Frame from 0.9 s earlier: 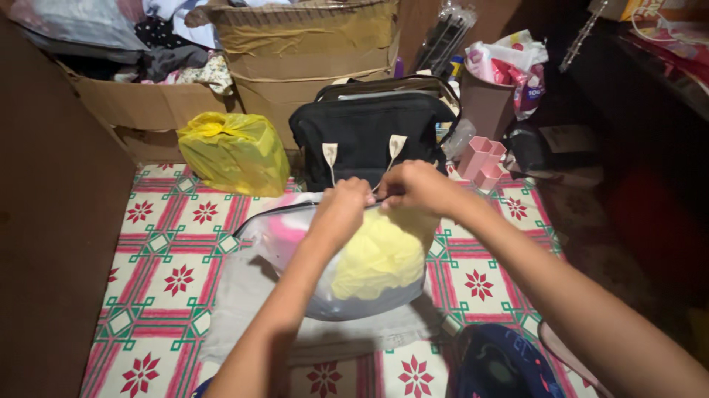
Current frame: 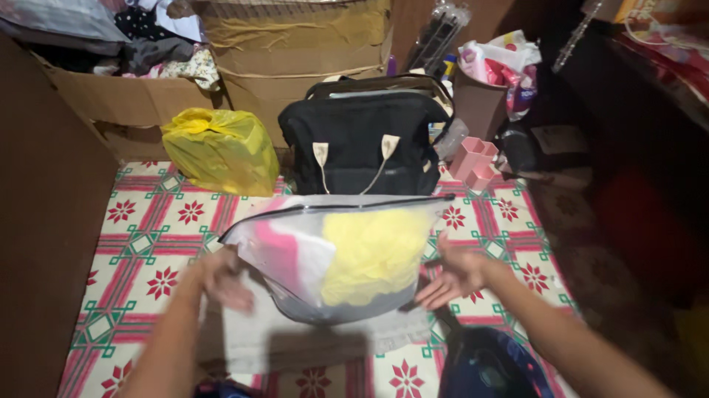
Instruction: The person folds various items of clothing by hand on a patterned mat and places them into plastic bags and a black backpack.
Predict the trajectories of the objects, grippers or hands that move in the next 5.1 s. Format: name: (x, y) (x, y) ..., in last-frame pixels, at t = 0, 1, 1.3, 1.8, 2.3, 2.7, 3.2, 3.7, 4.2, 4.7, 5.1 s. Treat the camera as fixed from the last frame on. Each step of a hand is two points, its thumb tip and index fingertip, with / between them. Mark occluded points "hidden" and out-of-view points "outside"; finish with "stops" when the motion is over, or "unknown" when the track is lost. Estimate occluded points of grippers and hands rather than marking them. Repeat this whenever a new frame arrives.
translucent zip bag of clothes: (338, 256) (280, 289) (285, 285) (290, 290) (291, 291) (291, 293) (292, 290) (290, 289) stops
left hand: (226, 227)/(253, 258) (223, 283)/(208, 269) (269, 261)/(253, 238) (279, 261)/(268, 243) (280, 262)/(269, 246) (278, 265)/(265, 248) (281, 295)/(251, 279) (280, 299)/(252, 280) (278, 300)/(250, 282) (255, 233)/(234, 213) (267, 237)/(246, 222)
right hand: (442, 235)/(424, 271) (302, 240)/(307, 216) (278, 266)/(276, 236) (282, 263)/(282, 242) (284, 265)/(282, 242) (289, 266)/(288, 244) (311, 282)/(317, 255) (316, 285)/(318, 255) (318, 280)/(319, 254) (287, 243)/(284, 214) (283, 245)/(283, 215)

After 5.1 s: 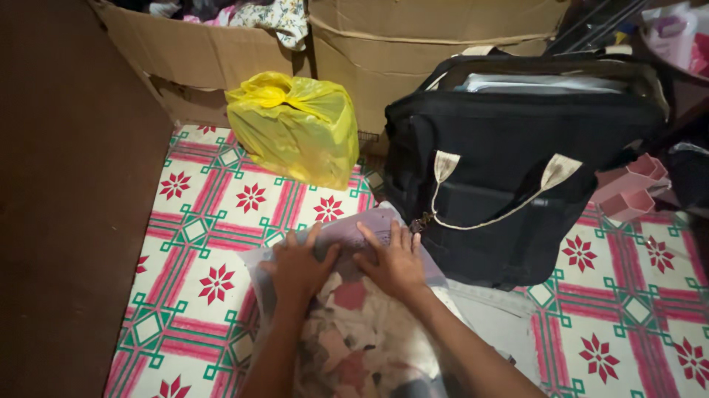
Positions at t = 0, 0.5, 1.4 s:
translucent zip bag of clothes: (354, 315) (352, 314) (359, 332)
left hand: (339, 251)/(315, 224) (337, 250)/(313, 224) (337, 270)/(311, 241)

